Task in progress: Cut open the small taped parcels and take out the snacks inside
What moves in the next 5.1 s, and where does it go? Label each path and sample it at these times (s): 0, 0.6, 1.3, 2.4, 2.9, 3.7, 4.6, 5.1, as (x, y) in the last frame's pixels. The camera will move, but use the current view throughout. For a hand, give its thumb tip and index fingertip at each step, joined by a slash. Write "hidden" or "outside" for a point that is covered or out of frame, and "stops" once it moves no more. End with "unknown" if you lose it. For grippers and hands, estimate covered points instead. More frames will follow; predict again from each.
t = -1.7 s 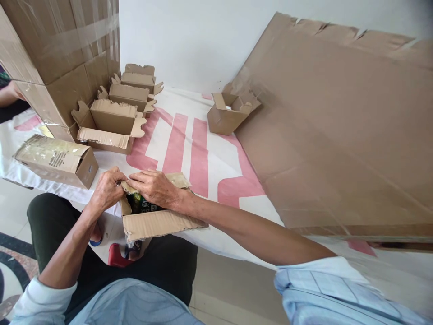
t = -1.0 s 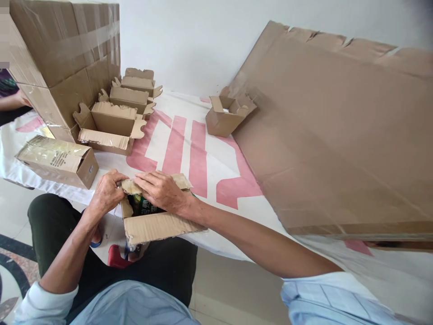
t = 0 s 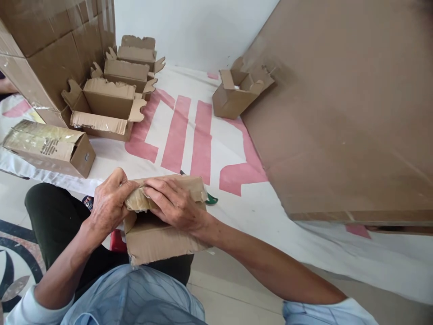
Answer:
small cardboard box with torn tape: (164, 219) (159, 200) (157, 197) (155, 187) (154, 195) stops
strip of clear tape: hidden hidden hidden (86, 185) (97, 228) (128, 231) (133, 233) (134, 242)
left hand: (137, 191)/(141, 187) (128, 175)/(131, 177) (126, 172)/(130, 175) (82, 166)/(87, 171) (81, 239)/(98, 237) (134, 226)/(131, 224) (137, 230)/(137, 234) (138, 255)/(138, 245)
right hand: (149, 200)/(138, 193) (140, 178)/(130, 174) (135, 178)/(122, 174) (135, 168)/(133, 165) (88, 251)/(98, 234) (126, 236)/(123, 233) (125, 239)/(127, 238) (129, 245)/(131, 242)

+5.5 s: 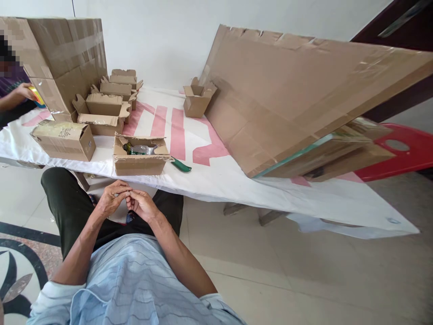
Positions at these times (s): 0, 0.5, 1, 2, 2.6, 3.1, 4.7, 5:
strip of clear tape: (128, 192) (133, 194) (131, 194) (90, 199) hidden hidden hidden hidden
left hand: (132, 194)/(129, 193) (134, 195)/(138, 191) (127, 198)/(133, 199) (88, 199)/(93, 199) (25, 196)/(29, 188) (34, 180)/(43, 176) (115, 139)/(116, 141) unknown
right hand: (124, 189)/(127, 196) (129, 193)/(130, 192) (129, 194)/(128, 187) (97, 203)/(100, 199) (111, 195)/(110, 193) (126, 193)/(127, 196) (156, 155)/(155, 148) (155, 157)/(155, 149)

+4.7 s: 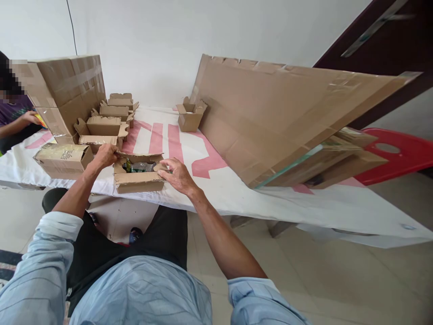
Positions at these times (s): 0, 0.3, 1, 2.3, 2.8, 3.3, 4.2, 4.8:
green and clear snack bag: (139, 167) (139, 167) (139, 167) (139, 167) (139, 167) (135, 167) (135, 161) (126, 132)
right hand: (158, 172)/(156, 166) (156, 175)/(156, 167) (151, 176)/(150, 171) (161, 165)/(159, 161) (155, 169)/(151, 153) (146, 168)/(148, 166) (141, 144)/(140, 150) (139, 109)/(140, 115)

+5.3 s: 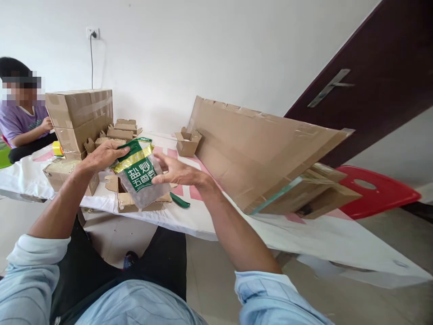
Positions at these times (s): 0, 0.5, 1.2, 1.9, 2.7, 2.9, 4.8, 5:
green and clear snack bag: (141, 173) (142, 159) (134, 147) (132, 146) (131, 154) (132, 154) (180, 155) (178, 156)
left hand: (135, 151)/(127, 160) (137, 176)/(136, 167) (130, 166)/(128, 154) (126, 169)/(123, 153) (127, 175)/(124, 163) (127, 175)/(124, 162) (119, 162)/(109, 161) (122, 157)/(113, 157)
right hand: (150, 183)/(144, 162) (141, 162)/(139, 159) (134, 158)/(136, 156) (135, 161)/(133, 157) (132, 164)/(132, 159) (133, 165)/(132, 159) (171, 170)/(173, 173) (171, 170)/(172, 173)

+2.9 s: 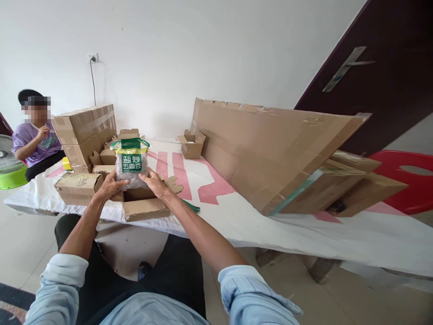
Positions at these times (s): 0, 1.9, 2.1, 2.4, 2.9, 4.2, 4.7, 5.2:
green and clear snack bag: (131, 163) (181, 169) (180, 170) (181, 170) (178, 170) (154, 173) (136, 169) (121, 167)
empty open cardboard box: (104, 161) (114, 161) (117, 157) (120, 154) (123, 150) (133, 143) stops
left hand: (131, 184)/(127, 171) (125, 171)/(115, 171) (127, 166)/(119, 167) (129, 163)/(122, 163) (132, 158)/(126, 159) (148, 161)/(148, 164) unknown
right hand: (135, 174)/(135, 168) (176, 174)/(179, 178) (176, 175)/(178, 178) (177, 175)/(179, 177) (175, 175)/(177, 178) (163, 185)/(166, 175) (164, 188)/(164, 178) (165, 190)/(163, 180)

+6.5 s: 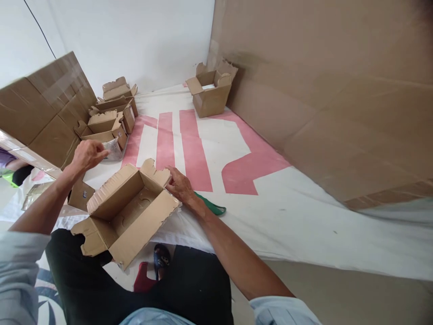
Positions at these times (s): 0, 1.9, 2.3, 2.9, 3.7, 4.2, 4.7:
small cardboard box with torn tape: (127, 213) (86, 118) (92, 146) (95, 161) (100, 150) (100, 149) (100, 154)
left hand: (110, 154)/(102, 157) (94, 125)/(84, 125) unknown
right hand: (164, 182)/(161, 168) (169, 185)/(169, 175) (170, 185)/(169, 175) (168, 182)/(165, 173) (167, 180)/(163, 172) (169, 178)/(165, 169) (175, 185)/(174, 181)

